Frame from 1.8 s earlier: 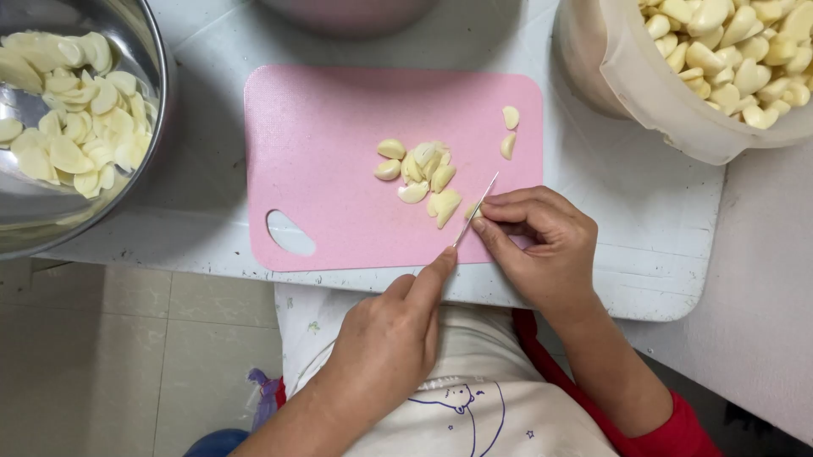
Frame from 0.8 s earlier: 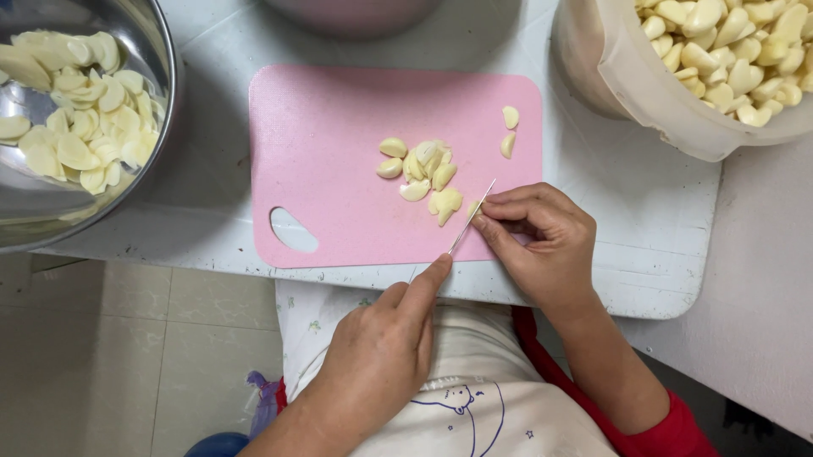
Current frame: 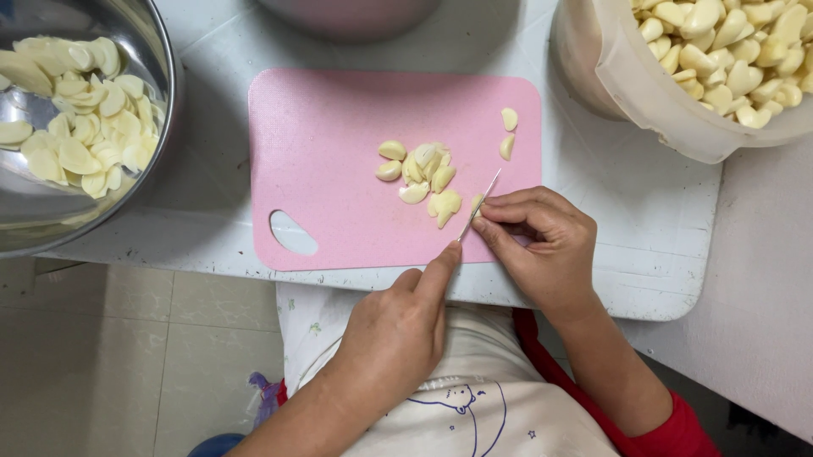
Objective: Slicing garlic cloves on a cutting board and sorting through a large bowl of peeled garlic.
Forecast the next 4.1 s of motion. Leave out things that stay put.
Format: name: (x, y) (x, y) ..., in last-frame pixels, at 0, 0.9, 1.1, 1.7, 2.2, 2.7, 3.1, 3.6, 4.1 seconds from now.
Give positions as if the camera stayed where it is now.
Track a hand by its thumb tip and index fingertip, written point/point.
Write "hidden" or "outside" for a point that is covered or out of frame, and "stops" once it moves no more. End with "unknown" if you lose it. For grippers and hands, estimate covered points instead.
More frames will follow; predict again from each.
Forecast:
left hand: (434, 303)/(453, 244) (423, 314)/(441, 257) (421, 316)/(441, 257) (430, 305)/(449, 251) (432, 305)/(449, 249) (425, 316)/(449, 252) (436, 299)/(455, 239) (428, 307)/(447, 248) (425, 318)/(446, 254)

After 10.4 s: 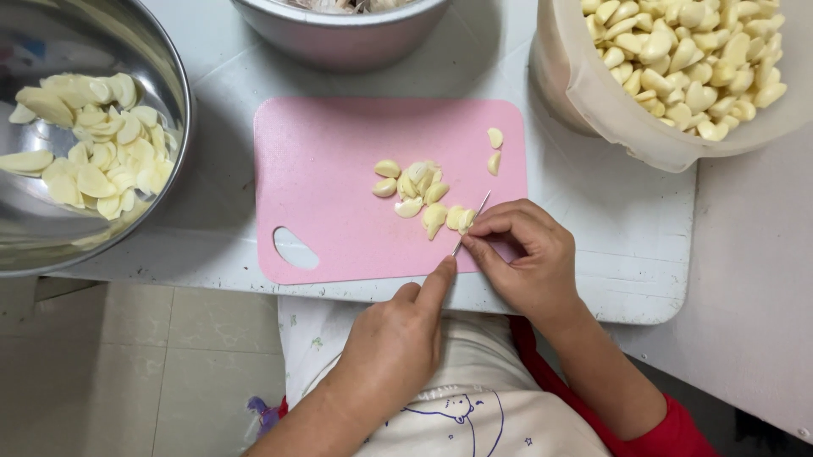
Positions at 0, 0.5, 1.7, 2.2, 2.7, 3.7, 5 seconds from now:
small paring knife: (466, 232) (446, 234) (457, 241) (459, 238) (462, 243) stops
peeled garlic clove: (467, 225) (499, 166) (502, 146) stops
peeled garlic clove: (387, 168) (387, 168) (475, 236) (471, 230) stops
left hand: (428, 318)/(447, 259) (405, 325)/(425, 263) (424, 319)/(437, 270) (423, 320)/(435, 268) (422, 328)/(439, 274) stops
right hand: (464, 232)/(473, 233) (506, 171)/(503, 166) (469, 249)/(475, 231) (467, 239)/(476, 224) (468, 236)/(476, 231) stops

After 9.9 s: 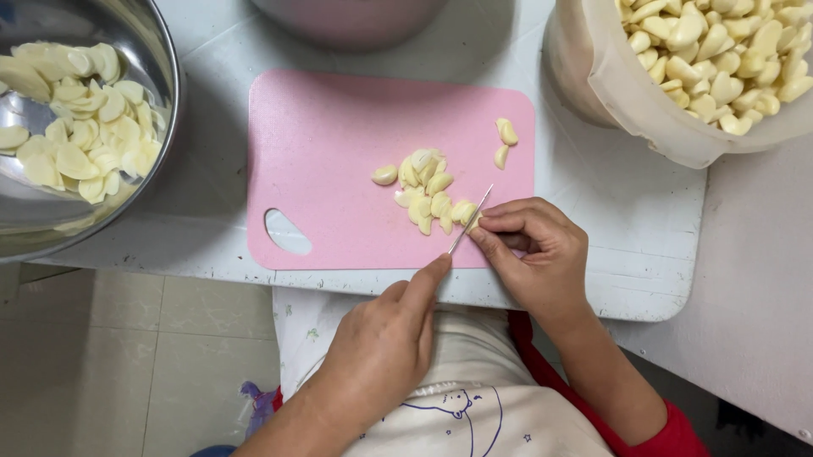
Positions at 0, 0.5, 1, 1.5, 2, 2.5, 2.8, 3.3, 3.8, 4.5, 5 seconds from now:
left hand: (426, 311)/(443, 258) (422, 330)/(442, 269) (423, 324)/(444, 265) (429, 321)/(448, 259) (431, 308)/(446, 255) (425, 322)/(443, 265) (430, 312)/(449, 259) (431, 318)/(446, 262) (426, 323)/(448, 260) stops

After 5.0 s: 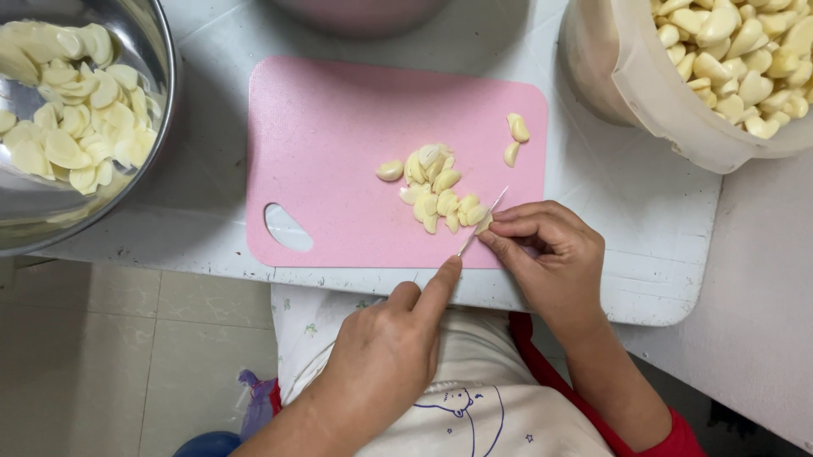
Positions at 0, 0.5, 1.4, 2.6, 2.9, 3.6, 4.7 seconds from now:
small paring knife: (478, 230) (475, 238) (478, 238) (481, 233) (480, 234) (482, 227) (444, 245)
left hand: (427, 324)/(452, 258) (420, 335)/(447, 270) (423, 334)/(451, 272) (421, 327)/(455, 266) (416, 332)/(453, 266) (419, 323)/(459, 257) (409, 316)/(435, 258)
right hand: (481, 231)/(493, 231) (481, 230)/(493, 232) (482, 232)/(492, 230) (484, 229)/(492, 229) (484, 229)/(493, 229) (482, 230)/(493, 233) (379, 178)/(368, 172)

